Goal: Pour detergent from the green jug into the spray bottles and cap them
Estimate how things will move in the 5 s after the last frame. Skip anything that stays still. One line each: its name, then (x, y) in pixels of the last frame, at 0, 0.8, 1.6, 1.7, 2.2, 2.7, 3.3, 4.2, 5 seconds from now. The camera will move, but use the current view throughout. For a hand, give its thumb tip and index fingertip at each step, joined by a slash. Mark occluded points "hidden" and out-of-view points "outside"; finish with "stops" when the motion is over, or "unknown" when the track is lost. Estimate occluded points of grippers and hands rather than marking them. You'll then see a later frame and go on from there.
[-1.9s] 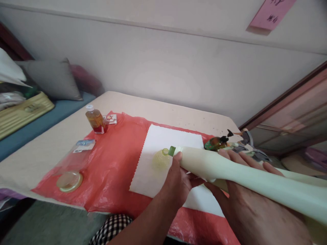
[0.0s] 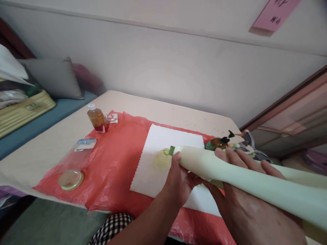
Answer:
pale green detergent jug: (245, 178) (243, 177) (240, 176) (239, 175) (237, 174) (237, 174) (247, 182) hidden (186, 128)
grey and green trigger spray head: hidden hidden hidden hidden hidden hidden hidden (205, 191) (202, 180)
left hand: (179, 151)/(197, 152) (178, 150)/(197, 151) (177, 151)/(197, 153) (176, 151)/(197, 151) (176, 150)/(196, 148) (176, 149)/(198, 148) (179, 152)/(200, 150) (153, 135)/(162, 139) (161, 136)/(163, 141)
right hand: (226, 183)/(210, 154) (223, 179)/(209, 151) (198, 174)/(211, 147) (197, 173)/(210, 146) (194, 172)/(204, 144) (200, 171)/(202, 146) (207, 178)/(210, 152) unknown

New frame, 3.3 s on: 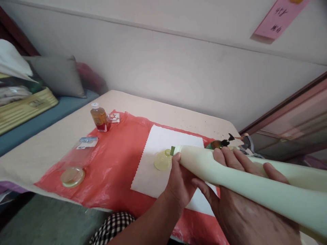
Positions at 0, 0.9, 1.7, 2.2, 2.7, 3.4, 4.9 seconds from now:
pale green detergent jug: (245, 181) hidden (187, 130) stops
ribbed yellow-green spray bottle: (162, 161) (162, 161) (162, 161) (162, 161) (166, 157) (180, 169) (187, 171)
grey and green trigger spray head: hidden (205, 190) (201, 180) (200, 178) (200, 177) (282, 173) (200, 163)
left hand: (180, 152)/(201, 151) (156, 134)/(163, 139) (163, 136)/(165, 140) (166, 158)/(158, 142) (169, 165)/(166, 151) (179, 179)/(180, 162) (186, 181)/(185, 164)

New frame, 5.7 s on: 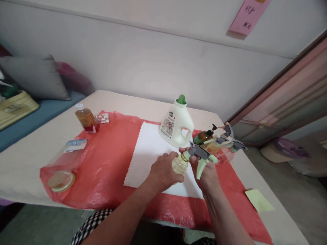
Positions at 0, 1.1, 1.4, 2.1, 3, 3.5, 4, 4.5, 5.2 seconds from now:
ribbed yellow-green spray bottle: (179, 165) (180, 163) (179, 162) (179, 161) (194, 165) (198, 166) (196, 165) (195, 167) (188, 166)
grey and green trigger spray head: (199, 155) (194, 155) (196, 156) (202, 155) (241, 150) (247, 150) (239, 148) (234, 147) (228, 146)
left hand: (181, 178)/(180, 158) (180, 175)/(178, 158) (182, 173)/(178, 155) (186, 170)/(177, 147) (193, 164)/(185, 158) (200, 177)/(185, 157) (205, 179)/(186, 157) (191, 164)/(194, 172) (186, 163)/(179, 160)
right hand: (190, 156)/(188, 149) (184, 157)/(187, 151) (185, 156)/(187, 149) (184, 153)/(183, 150) (220, 149)/(215, 148) (224, 147)/(217, 148) (224, 145)/(214, 144) unknown

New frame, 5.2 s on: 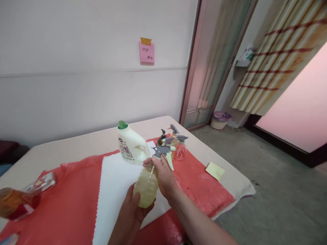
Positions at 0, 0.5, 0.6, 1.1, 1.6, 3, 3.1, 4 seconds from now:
ribbed yellow-green spray bottle: (147, 186) (152, 178) (159, 173) (178, 163) stops
grey and green trigger spray head: (163, 152) (162, 155) (165, 154) (179, 149) stops
left hand: (140, 187)/(141, 183) (144, 188)/(135, 181) (143, 187)/(136, 183) (143, 191)/(139, 187) (137, 189)/(136, 189) (136, 184)/(116, 171) (132, 183)/(108, 171) (126, 183)/(105, 170)
right hand: (153, 158)/(148, 161) (154, 158)/(154, 158) (157, 157)/(160, 156) (174, 158)/(179, 153) (175, 154)/(175, 149) (152, 169)/(151, 158) (155, 165)/(158, 150) (155, 169)/(157, 146)

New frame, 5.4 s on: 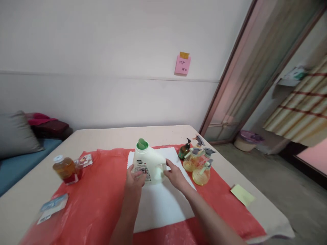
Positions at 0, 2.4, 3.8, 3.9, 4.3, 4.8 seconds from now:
ribbed yellow-green spray bottle: (201, 176) (156, 188) (166, 146) (166, 145) (167, 143) (167, 141)
left hand: (146, 171)/(134, 165) (164, 208)/(163, 174) (136, 167)/(128, 161) stops
right hand: (167, 171)/(164, 162) (170, 187)/(168, 186) (170, 142)/(168, 138) (169, 140)/(168, 136) (168, 137)/(167, 133) (166, 135)/(169, 131)

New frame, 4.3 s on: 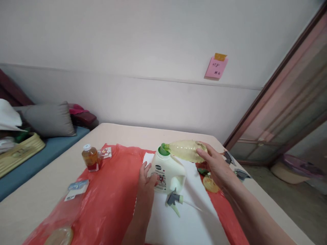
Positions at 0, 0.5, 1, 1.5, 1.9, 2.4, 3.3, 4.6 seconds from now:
ribbed yellow-green spray bottle: (186, 151) (187, 149) (182, 141) (176, 136) (176, 136) (177, 136) (160, 175) (199, 214)
grey and green trigger spray head: (174, 199) (174, 199) (174, 199) (174, 199) (174, 199) (174, 199) (174, 199) (300, 191)
left hand: (157, 172)/(147, 162) (157, 171)/(147, 162) (158, 173)/(147, 162) (157, 172)/(147, 162) (157, 172)/(147, 162) (157, 172)/(147, 162) (171, 187)/(153, 164) (198, 231)/(192, 194)
right hand: (197, 148)/(194, 142) (194, 146)/(196, 141) (184, 142)/(186, 124) (176, 139)/(178, 120) (176, 138)/(178, 119) (178, 139)/(181, 120) (181, 192)/(178, 187) (285, 198)/(274, 192)

